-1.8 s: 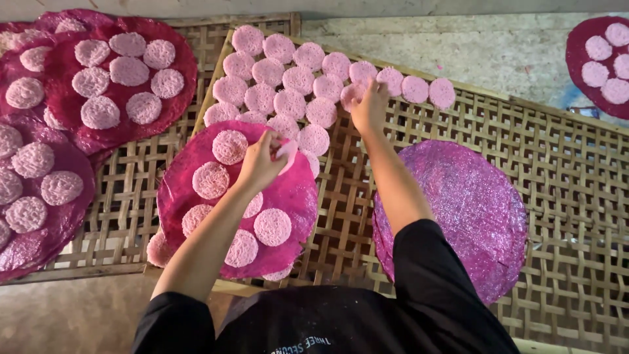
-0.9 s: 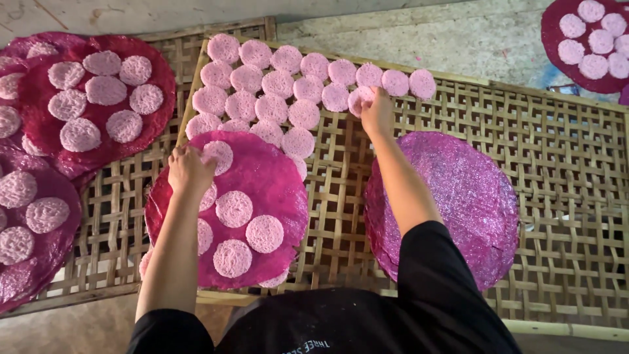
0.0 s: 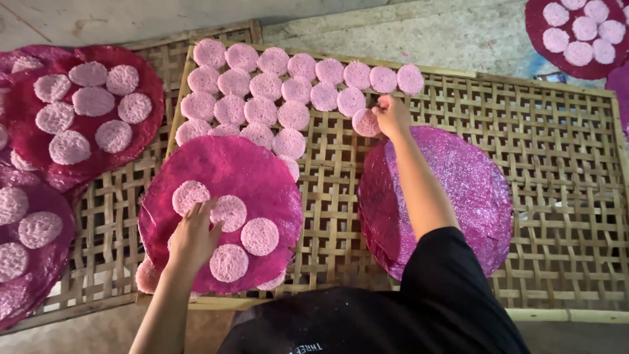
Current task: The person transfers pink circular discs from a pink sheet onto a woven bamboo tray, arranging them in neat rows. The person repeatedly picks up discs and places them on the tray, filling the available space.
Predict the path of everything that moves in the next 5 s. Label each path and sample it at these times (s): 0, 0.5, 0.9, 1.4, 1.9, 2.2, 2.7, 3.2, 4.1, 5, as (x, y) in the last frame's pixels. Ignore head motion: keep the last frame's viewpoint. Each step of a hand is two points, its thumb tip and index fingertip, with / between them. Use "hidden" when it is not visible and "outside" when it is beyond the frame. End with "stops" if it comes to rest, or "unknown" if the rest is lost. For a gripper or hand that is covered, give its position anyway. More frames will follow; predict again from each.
pink disc: (367, 122) (366, 125) (375, 106) stops
pink disc: (228, 213) (227, 215) (228, 218) (299, 172) (400, 100) (397, 107) stops
pink disc: (191, 198) (191, 198) (191, 198) (191, 198) (191, 198) (191, 198) (194, 196) (226, 179) (316, 125) (309, 130)
pink disc: (259, 236) (259, 236) (259, 236) (259, 236) (259, 236) (259, 236) (259, 236) (259, 236) (267, 240) (304, 158)
left hand: (222, 224)/(213, 201) (223, 216)/(212, 205) (225, 216)/(218, 206) (289, 192)/(276, 169) (189, 211)/(174, 194) (185, 211)/(172, 199) (185, 206)/(175, 203) (225, 190)/(216, 184) (265, 241)/(256, 230) (182, 249)/(171, 241)
right hand: (372, 108)/(379, 101) (373, 119)/(374, 108) (381, 95)/(384, 88) (304, 168)/(295, 160) (405, 96)/(411, 85) (411, 83)/(424, 76) (419, 72)/(430, 61) (342, 110)/(333, 118) (323, 125)/(323, 106) (309, 159)/(314, 139)

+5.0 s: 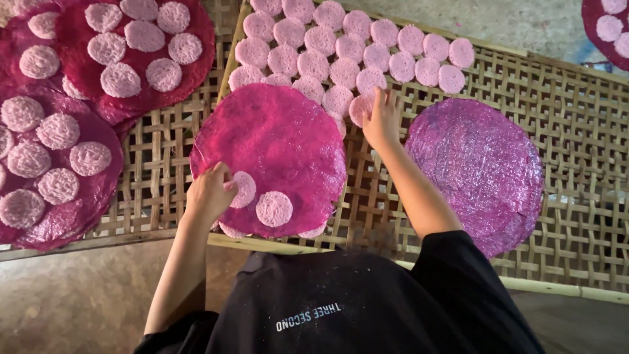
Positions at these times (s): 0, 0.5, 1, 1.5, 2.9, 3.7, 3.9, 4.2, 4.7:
magenta round sheet: (267, 160) (267, 160) (267, 160) (268, 153) (451, 150) (438, 170) stops
crimson round sheet: (138, 44) (138, 44) (138, 44) (138, 44) (138, 44) (138, 44) (156, 41) (166, 52) (161, 40)
pink disc: (240, 189) (337, 155) (348, 141) (361, 131) stops
pink disc: (274, 208) (277, 211) (274, 214) (369, 169) (362, 160) stops
pink disc: (185, 48) (185, 48) (185, 48) (185, 48) (185, 48) (185, 48) (185, 48) (185, 48) (192, 32)
pink disc: (163, 75) (163, 75) (163, 75) (163, 75) (163, 75) (163, 75) (163, 75) (163, 75) (176, 67)
pink disc: (140, 7) (140, 7) (140, 7) (140, 7) (140, 7) (140, 7) (140, 7) (140, 7) (158, 16)
pink disc: (144, 35) (144, 35) (144, 35) (144, 35) (144, 35) (144, 35) (144, 35) (144, 35) (161, 40)
pink disc: (103, 17) (103, 17) (103, 17) (103, 17) (103, 17) (103, 17) (103, 17) (103, 17) outside
pink disc: (120, 80) (120, 80) (120, 80) (120, 80) (120, 80) (120, 80) (120, 80) (120, 80) (133, 63)
pink disc: (106, 48) (106, 48) (106, 48) (106, 48) (106, 48) (106, 48) (106, 48) (106, 48) (131, 28)
left hand: (237, 186)/(227, 178) (287, 205)/(277, 182) (274, 215)/(267, 201) (210, 157)/(180, 144) (280, 159)/(278, 139) (116, 104)/(104, 95) (121, 82)/(106, 69) (122, 85)/(113, 68) (92, 35)/outside
right hand: (364, 111)/(374, 91) (339, 155)/(340, 139) (346, 142)/(352, 127) (367, 169)/(371, 151) (503, 162)/(511, 151) (306, 126)/(303, 111) (221, 79)/(224, 64) (220, 50)/(236, 35) (215, 24)/(220, 25)

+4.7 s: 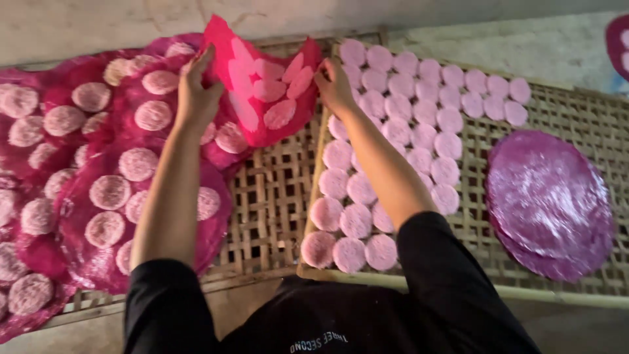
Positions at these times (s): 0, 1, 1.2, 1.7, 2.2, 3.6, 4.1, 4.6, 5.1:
magenta round sheet: (550, 197) (550, 197) (550, 197) (550, 197) (550, 197) (550, 197) (538, 203) (583, 219) (606, 242)
crimson round sheet: (265, 88) (315, 199) stops
stack of purple sheets: (549, 206) (549, 206) (549, 206) (549, 206) (549, 206) (549, 206) (546, 215) (586, 229) (606, 250)
pink disc: (300, 83) (372, 196) (415, 235) (424, 265) (430, 247) stops
pink disc: (280, 114) (334, 246) (338, 251) (389, 263) (428, 305) (433, 280) stops
pink disc: (293, 67) (372, 212) (372, 212) (372, 212) (372, 212) (476, 144) (491, 145) stops
pink disc: (268, 69) (325, 181) (325, 181) (325, 181) (325, 181) (323, 161) (344, 158) (370, 171) (462, 178)
pink disc: (268, 89) (326, 205) stops
pink disc: (242, 53) (280, 182) stops
pink disc: (246, 112) (291, 238) stops
pink disc: (240, 79) (248, 209) stops
left hand: (217, 88)/(212, 47) (324, 243)/(320, 232) (332, 247)/(324, 233) (388, 263)/(385, 248) (349, 222)/(345, 205) (310, 165)/(305, 153) (336, 160)/(329, 149) (362, 169)/(357, 154) (457, 195)/(452, 177)
right hand: (316, 73)/(319, 75) (381, 194)/(374, 189) (429, 223)/(413, 224) (424, 258)/(436, 244) (424, 299)/(424, 273) (450, 131)/(455, 119) (594, 225)/outside outside (473, 172)/(463, 166)

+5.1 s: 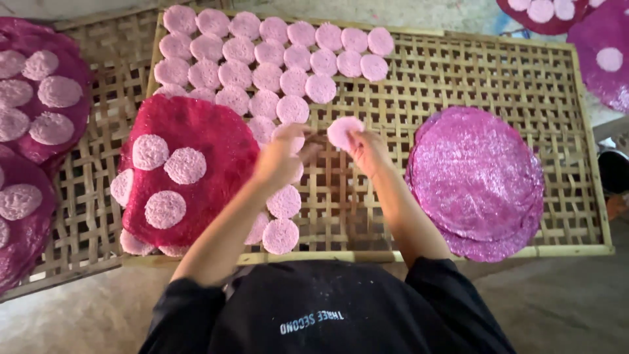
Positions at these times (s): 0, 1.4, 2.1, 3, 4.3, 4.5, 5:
pink disc: (345, 133) (349, 93) stops
pink disc: (186, 165) (379, 93) (378, 100) (370, 97) stops
pink disc: (149, 151) (161, 156) (156, 156) (317, 118) (311, 124) stops
pink disc: (165, 208) (165, 208) (165, 208) (170, 201) (285, 159) (307, 144) (309, 148)
pink disc: (123, 187) (123, 187) (123, 187) (123, 187) (110, 191) (119, 189) (119, 184)
left hand: (318, 145)/(313, 128) (156, 142)/(139, 140) (149, 152)/(143, 149) (179, 206)/(170, 182) (139, 196)/(100, 182) (107, 198)/(86, 184) (112, 195)/(104, 186)
right hand: (356, 126)/(350, 123) (382, 95)/(388, 84) (389, 76)/(397, 73) (319, 115)/(319, 101) (288, 160)/(290, 147) (305, 146)/(308, 130) (298, 153)/(304, 138)

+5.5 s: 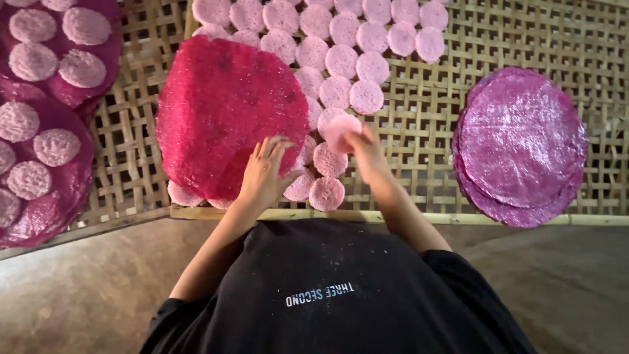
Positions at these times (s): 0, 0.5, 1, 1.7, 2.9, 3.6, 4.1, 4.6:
crimson round sheet: (232, 116) (236, 115) (435, 102) (500, 130) stops
glossy magenta round sheet: (20, 162) (20, 162) (20, 162) (20, 162) (72, 152) (72, 183) (278, 96) (250, 108)
pink disc: (343, 132) (369, 127) hidden hidden hidden hidden hidden (362, 121)
pink disc: (17, 121) (17, 121) (17, 121) (17, 121) (52, 116) (38, 128) (314, 79) (306, 108)
pink disc: (56, 147) (56, 147) (56, 147) (56, 147) (101, 141) (75, 149) (314, 110) (312, 142)
pink disc: (30, 180) (30, 180) (30, 180) (30, 180) (82, 173) (75, 192) (283, 130) (258, 150)
pink disc: outside outside outside outside outside outside (298, 48) (293, 76)
pink disc: hidden hidden hidden outside outside outside (265, 47) (245, 66)
pink disc: outside outside outside outside (34, 149) (37, 169) (279, 90) (256, 105)
pink disc: hidden hidden hidden outside outside outside (238, 72) (213, 91)
left hand: (304, 172)/(293, 142) (283, 154)/(281, 142) (277, 166)/(271, 150) (35, 205)/(14, 204) outside outside (198, 65)/(186, 51) (309, 150)/(294, 134)
right hand: (347, 132)/(344, 120) (363, 123)/(374, 106) (489, 131)/(496, 125) (295, 126)/(294, 115) (115, 123)/(128, 101) (110, 127)/(114, 123) (341, 116)/(349, 114) (309, 113)/(297, 107)

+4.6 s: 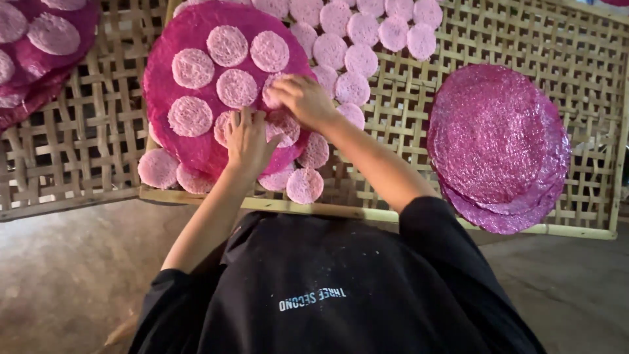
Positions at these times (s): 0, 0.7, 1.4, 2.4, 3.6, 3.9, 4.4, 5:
pink disc: (278, 90) (327, 157) (329, 139) stops
pink disc: (282, 128) (281, 139) (333, 183) (325, 168) stops
pink disc: (228, 128) (228, 128) (234, 127) (375, 45) (378, 38) stops
pink disc: (269, 51) (269, 51) (269, 51) (260, 31) (409, 41) stops
pink disc: (227, 45) (227, 45) (227, 45) (227, 45) (270, 39) (355, 101) (368, 83) (369, 74)
pink disc: (237, 88) (237, 88) (237, 88) (237, 88) (237, 88) (237, 88) (243, 80) (360, 111)
pink disc: (193, 68) (193, 68) (193, 68) (193, 68) (193, 68) (193, 68) (193, 68) (181, 61)
left hand: (279, 136)/(263, 117) (282, 143)/(274, 130) (238, 139)/(228, 107) (254, 43)/(240, 18) (274, 47)/(265, 37) (280, 79)/(268, 56) (247, 76)/(237, 84) (178, 51)/(146, 28)
right hand: (282, 97)/(268, 89) (338, 155)/(340, 141) (338, 179)/(341, 163) (379, 46)/(384, 34) (371, 69)/(373, 59) (355, 91)/(353, 77) (369, 71)/(370, 57) (365, 105)/(368, 87)

